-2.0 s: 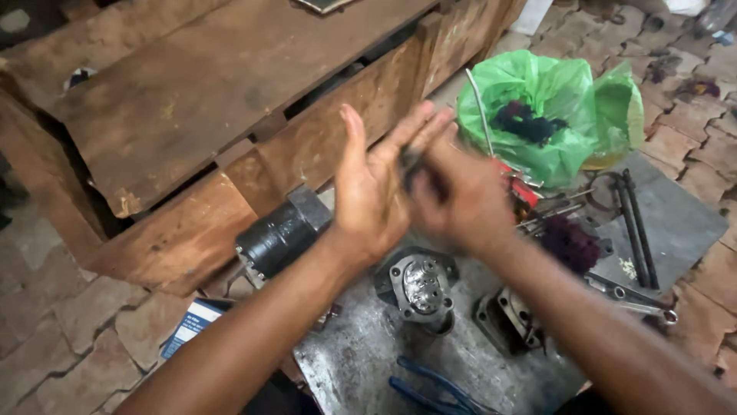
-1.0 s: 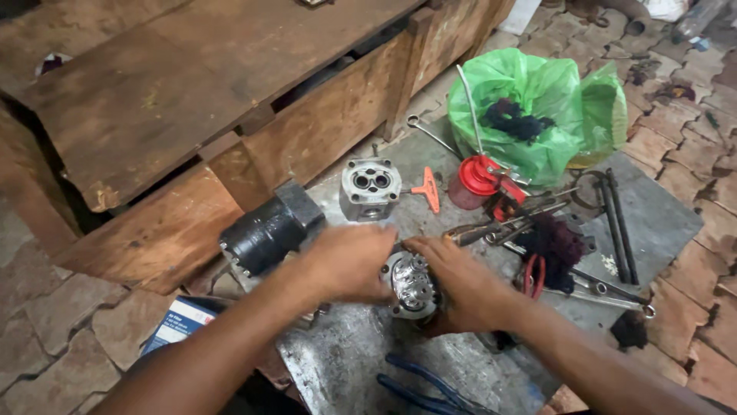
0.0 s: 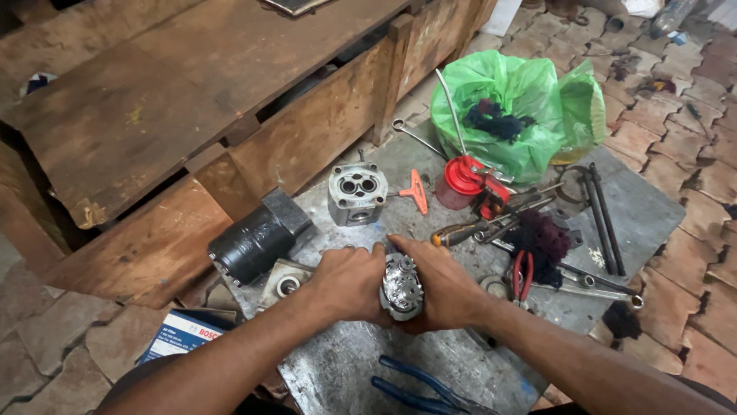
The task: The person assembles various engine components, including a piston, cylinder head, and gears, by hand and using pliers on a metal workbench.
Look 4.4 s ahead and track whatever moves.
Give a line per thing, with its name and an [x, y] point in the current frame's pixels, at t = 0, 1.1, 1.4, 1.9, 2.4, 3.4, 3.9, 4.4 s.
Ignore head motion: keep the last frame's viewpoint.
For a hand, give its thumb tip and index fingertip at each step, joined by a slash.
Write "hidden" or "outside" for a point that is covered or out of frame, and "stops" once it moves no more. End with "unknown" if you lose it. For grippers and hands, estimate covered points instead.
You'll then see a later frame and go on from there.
gear pump assembly with flange: [402, 286] [404, 285] [407, 283] [406, 285] [433, 271] [505, 238] [502, 250] [507, 250]
large metal ring: [414, 319] [414, 319] [414, 319] [414, 319] [414, 319] [463, 269] [465, 269] [470, 266]
left hand: [386, 326]/[371, 250] [390, 326]/[374, 254] [392, 322]/[376, 256] [391, 325]/[376, 258] [390, 320]/[374, 264] [452, 281]/[442, 278] [454, 280]/[439, 268] [428, 169]/[427, 196]
right hand: [401, 326]/[395, 235] [408, 329]/[398, 232] [409, 328]/[400, 227] [408, 328]/[402, 228] [433, 311]/[439, 222] [479, 272]/[515, 209] [489, 291]/[519, 207] [570, 214]/[593, 161]

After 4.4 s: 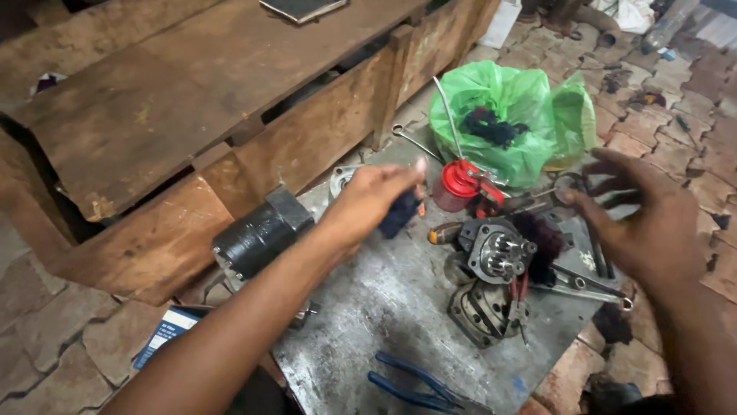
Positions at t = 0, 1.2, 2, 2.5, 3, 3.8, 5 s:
dark blue rag: [400, 212] [531, 208] [534, 215] [562, 176] [552, 153] [433, 234] [426, 216]
small splined metal sleeve: [347, 251] [347, 251] [382, 245] [408, 241] [432, 214] hidden hidden
left hand: [421, 173]/[422, 199] [367, 222]/[363, 150] [361, 244]/[361, 246] [397, 253]/[402, 232] [421, 219]/[422, 215] [415, 226]/[425, 222] [409, 221]/[415, 203]
right hand: [555, 216]/[576, 166] [511, 212]/[522, 194] [516, 221]/[524, 201] [551, 188]/[556, 160] [546, 155]/[557, 133] [431, 246]/[425, 206] [434, 225]/[412, 188]

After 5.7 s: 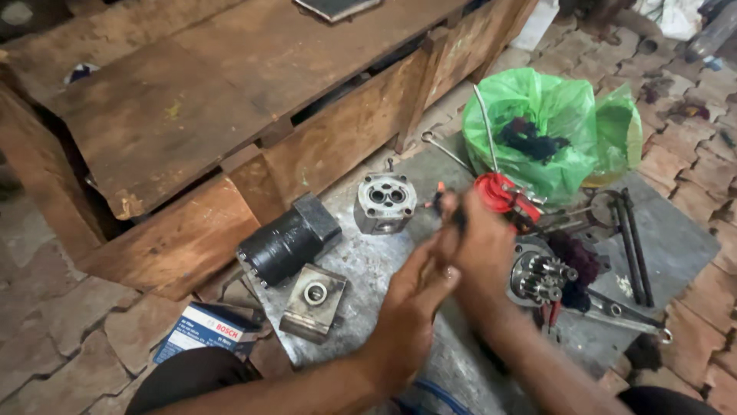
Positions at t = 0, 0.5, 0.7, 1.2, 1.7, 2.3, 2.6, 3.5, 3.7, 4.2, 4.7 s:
dark blue rag: [456, 216] [421, 203] [395, 212] [370, 184] [403, 213] [418, 249] [424, 228] [409, 220] [397, 223] [465, 241] [455, 247]
small splined metal sleeve: hidden hidden hidden hidden hidden hidden [448, 224] [463, 217] [467, 216] hidden hidden
left hand: [431, 260]/[450, 232] [406, 209]/[423, 196] [383, 189]/[401, 205] [366, 154]/[372, 180] [402, 188]/[413, 205] [416, 203]/[431, 234] [454, 236]/[464, 225] [399, 211]/[419, 229] [402, 206]/[414, 204] [443, 252]/[461, 223] [451, 281]/[444, 242]
right hand: [447, 207]/[455, 212] [406, 281]/[424, 225] [386, 307]/[391, 236] [400, 304]/[387, 291] [426, 270]/[425, 253] [426, 267]/[430, 241] [461, 236]/[452, 221] [480, 224]/[468, 204] [482, 225]/[477, 202] [478, 244]/[462, 238] [473, 281]/[464, 268]

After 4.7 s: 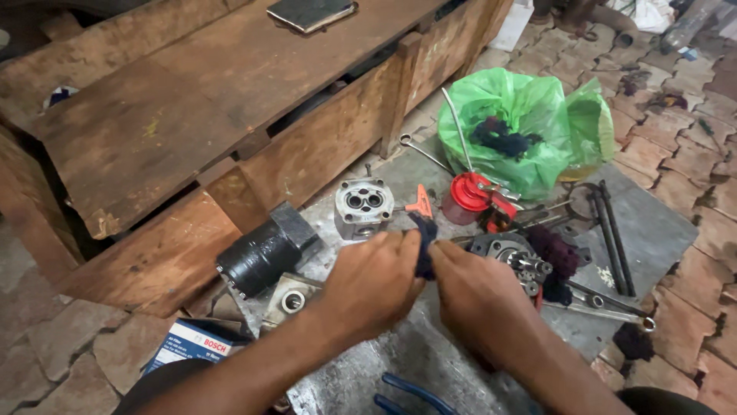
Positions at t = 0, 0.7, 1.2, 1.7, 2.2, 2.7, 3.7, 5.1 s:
dark blue rag: [425, 244] [407, 216] [606, 230] [481, 248] [437, 299] [451, 287] [493, 269] [488, 279]
left hand: [422, 279]/[414, 241] [409, 235]/[421, 237] [434, 256]/[419, 227] [428, 261]/[429, 227] [425, 261]/[426, 232] [422, 260]/[423, 235] [425, 257]/[431, 225] [411, 255]/[422, 225]
right hand: [444, 277]/[436, 265] [422, 264]/[423, 239] [665, 164]/[642, 173] [451, 252]/[451, 233] [440, 251]/[440, 240] [439, 249]/[441, 235] [495, 234]/[508, 217] [459, 268]/[462, 248]

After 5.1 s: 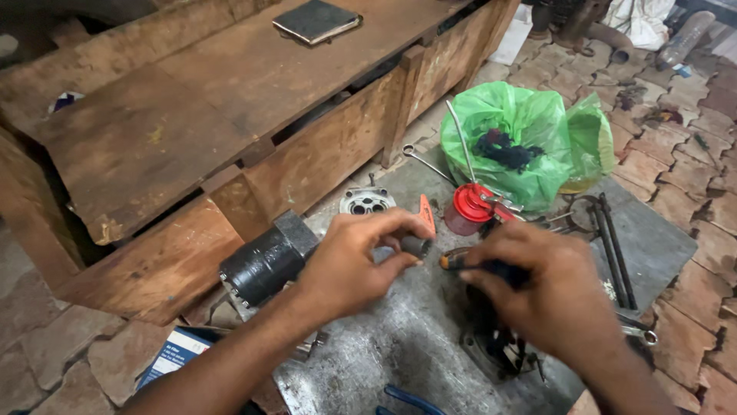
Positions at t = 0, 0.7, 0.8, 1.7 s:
dark blue rag: [495, 288] [493, 279] [489, 281] [468, 297]
small splined metal sleeve: [416, 244] [425, 241] [430, 247] [447, 258]
left hand: [419, 264]/[430, 234] [419, 221]/[427, 239] [422, 223]/[429, 245] [437, 250]/[432, 256]
right hand: [466, 277]/[469, 258] [483, 249]/[485, 232] [478, 251]/[477, 233] [464, 259]/[462, 242]

